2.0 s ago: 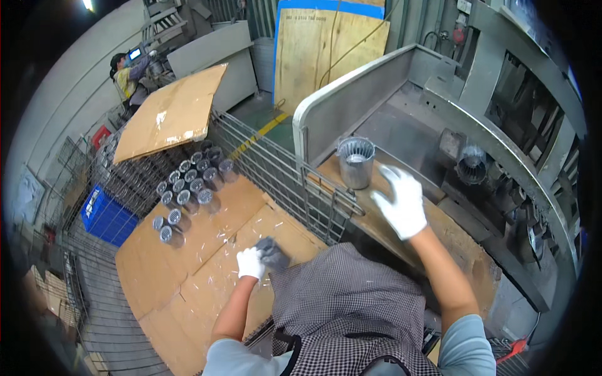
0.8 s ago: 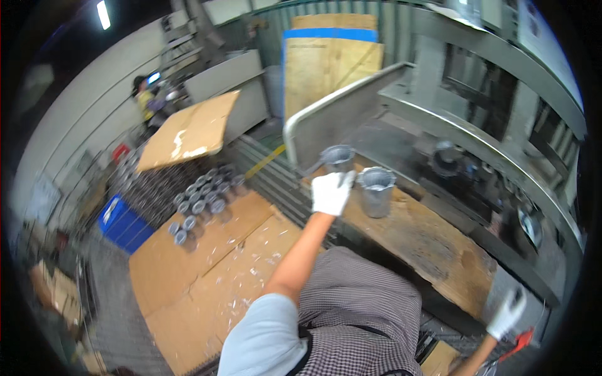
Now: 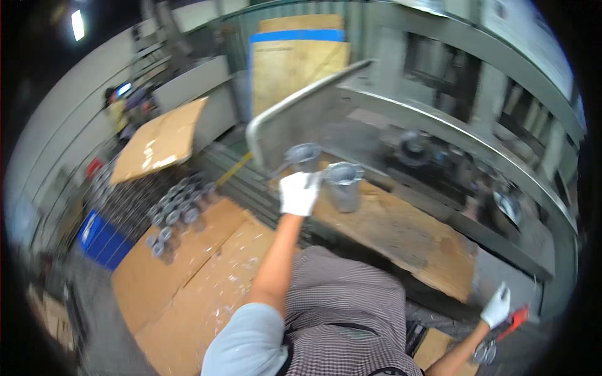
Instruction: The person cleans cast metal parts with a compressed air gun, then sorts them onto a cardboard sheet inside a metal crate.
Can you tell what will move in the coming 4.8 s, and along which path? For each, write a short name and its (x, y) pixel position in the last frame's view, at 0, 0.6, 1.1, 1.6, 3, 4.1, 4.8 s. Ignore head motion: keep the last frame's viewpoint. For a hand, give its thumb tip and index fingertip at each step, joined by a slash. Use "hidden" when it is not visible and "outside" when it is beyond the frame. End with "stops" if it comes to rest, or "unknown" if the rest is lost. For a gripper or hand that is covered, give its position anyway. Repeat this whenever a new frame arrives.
cast metal cup: (414, 149) (414, 149) (414, 149) (414, 149) (414, 149) (401, 154) (436, 167)
cast metal cup: hidden (454, 162) (454, 162) (454, 162) (454, 162) (418, 231) (410, 240)
left hand: (321, 174)/(313, 183) (310, 172)/(304, 177) (309, 174)/(303, 179) (310, 174)/(305, 179) (310, 179)/(305, 183) (415, 169)/(403, 164) (436, 177)/(436, 166)
right hand: (503, 285)/(506, 290) (500, 284)/(496, 295) (499, 285)/(496, 297) (499, 286)/(495, 297) (497, 288)/(494, 298) (415, 235)/(419, 237) (421, 186)/(431, 192)

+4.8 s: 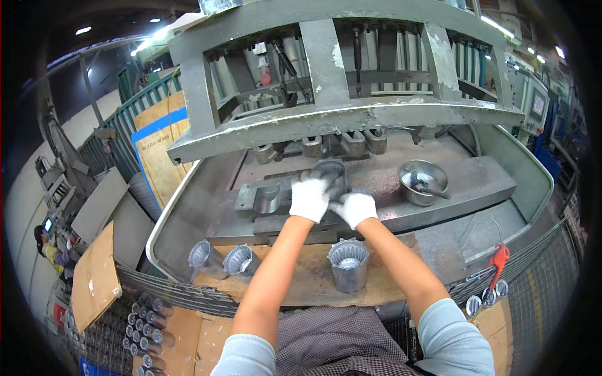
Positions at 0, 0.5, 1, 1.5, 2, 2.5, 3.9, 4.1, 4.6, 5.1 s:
cast metal cup: (244, 263) (254, 269) (259, 210) (257, 190) stops
cast metal cup: (349, 265) (349, 265) (349, 265) (349, 265) (361, 243) (376, 255) (334, 263) (322, 258) (316, 254) (319, 267)
red air gun: (499, 258) (499, 258) (499, 258) (499, 258) (523, 230) (410, 290) (488, 228) (521, 214) (517, 246) (517, 246)
left hand: (335, 188)/(329, 178) (265, 241)/(248, 251) (252, 213)/(254, 210) (284, 194)/(266, 194) (382, 255)/(347, 214) (383, 270)/(393, 239) (361, 277)/(346, 244) (348, 272)/(328, 239) (316, 241)/(296, 222) (350, 236)/(340, 236)
right hand: (328, 206)/(344, 205) (330, 203)/(342, 201) (389, 239)/(395, 238) (487, 256)/(499, 240) (514, 237)/(527, 221) (398, 302)/(405, 284) (481, 235)/(488, 228) (514, 218)/(526, 207) (480, 247)/(483, 247) (478, 236)/(481, 237)

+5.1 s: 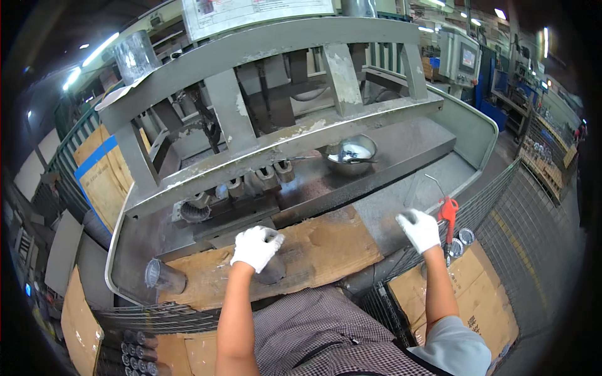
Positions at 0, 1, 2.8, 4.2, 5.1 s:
cast metal cup: (166, 277) (166, 277) (166, 277) (166, 277) (185, 259)
cast metal cup: (269, 263) (274, 261) (410, 286) hidden hidden
small brush: (357, 160) (328, 177) (353, 181) hidden hidden
left hand: (283, 238)/(277, 238) (283, 235)/(276, 233) (305, 279)/(286, 253) (281, 269)/(272, 261) (188, 263)/(186, 263)
right hand: (399, 216)/(405, 215) (342, 190)/(344, 179) (422, 282)/(413, 269) (410, 254)/(419, 238) (412, 214)/(415, 199)

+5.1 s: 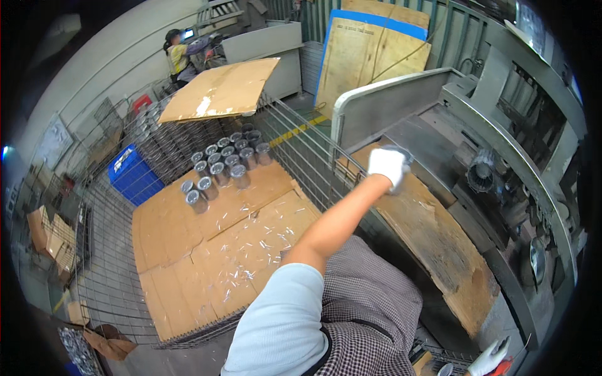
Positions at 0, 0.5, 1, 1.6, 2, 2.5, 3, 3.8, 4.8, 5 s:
cast metal cup: (399, 162) (434, 203) (434, 203) (434, 203) (434, 203) (434, 203) (434, 203) (434, 203) hidden hidden
left hand: (404, 168)/(401, 165) (385, 218)/(382, 199) (299, 285)/(293, 287) (256, 286)/(253, 286) (265, 272)/(259, 268) (254, 253)/(250, 252) (219, 269)/(218, 267) (240, 192)/(235, 191) (245, 173)/(241, 163) (241, 172)/(241, 162)
right hand: (500, 341)/(511, 336) (424, 254)/(439, 233) (373, 192)/(380, 180) (411, 210)/(423, 184) (422, 238)/(435, 213) (400, 223)/(410, 194) (368, 176)/(365, 160) (375, 186)/(380, 175) (263, 171)/(264, 162) (262, 169)/(263, 160)

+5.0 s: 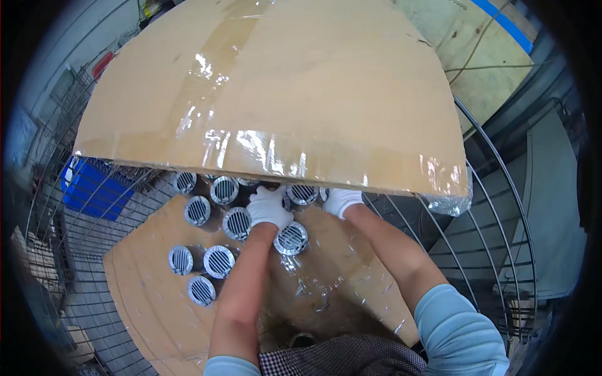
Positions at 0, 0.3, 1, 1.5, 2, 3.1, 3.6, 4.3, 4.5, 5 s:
cast metal cup: (273, 202) (289, 212) (426, 310) (426, 304) stops
cast metal cup: (303, 193) (322, 206) (340, 202) (340, 202) (335, 200) hidden hidden (413, 287) stops
cast metal cup: (329, 196) (345, 226) (430, 323) (440, 320) stops
cast metal cup: (291, 239) (291, 239) (291, 239) (292, 239) (294, 238) hidden hidden (396, 266) stops
cast metal cup: (225, 191) (225, 191) (225, 191) (225, 191) (225, 191) (223, 187) (210, 188) (259, 195) (329, 252) (389, 311)
cast metal cup: (252, 178) (252, 178) (252, 178) (252, 178) (252, 178) (252, 178) (252, 178) (296, 210) (351, 275) (401, 328)
cast metal cup: (291, 173) (291, 173) (291, 173) (291, 173) (291, 173) (291, 173) (304, 192) (323, 218) (374, 289) (416, 339)
left hand: (283, 214)/(278, 187) (290, 224)/(300, 197) (420, 316)/(428, 306) (320, 250)/(309, 214) (295, 250)/(294, 225) (260, 201)/(242, 170) (238, 194)/(235, 170) (269, 193)/(273, 188) (333, 257)/(337, 253) (397, 321)/(401, 315)
right hand: (319, 202)/(317, 180) (349, 241)/(349, 213) (418, 331)/(433, 310) (384, 278)/(391, 259) (340, 204)/(343, 207) (335, 255)/(342, 212) (269, 189)/(275, 168) (313, 232)/(317, 207) (356, 301)/(369, 275) (403, 351)/(423, 327)

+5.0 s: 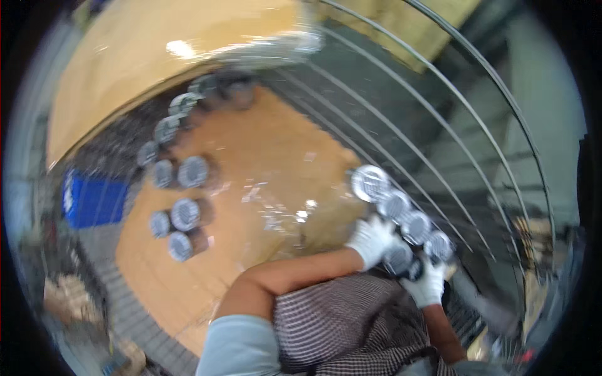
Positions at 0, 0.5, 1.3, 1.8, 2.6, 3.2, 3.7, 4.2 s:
cast metal cup: hidden (186, 243) (221, 241) (297, 239) (297, 267) (333, 268) (345, 269) (327, 266)
cast metal cup: (190, 214) (190, 214) (239, 221) (332, 245) (333, 260) (372, 284) (383, 298) (333, 300)
cast metal cup: (198, 173) (198, 173) (256, 199) (347, 214) stops
left hand: (389, 248)/(394, 240) (211, 238)/(182, 222) (230, 248)/(221, 222) (301, 250)/(306, 224) (305, 284)/(302, 253) (333, 280)/(344, 267) (343, 267)/(353, 245) (172, 158)/(148, 152)
right hand: (405, 284)/(424, 254) (295, 222)/(284, 173) (260, 212)/(250, 193) (347, 231)/(339, 202) (340, 288)/(330, 270) (373, 308)/(368, 289) (379, 306)/(388, 287) (226, 162)/(212, 126)

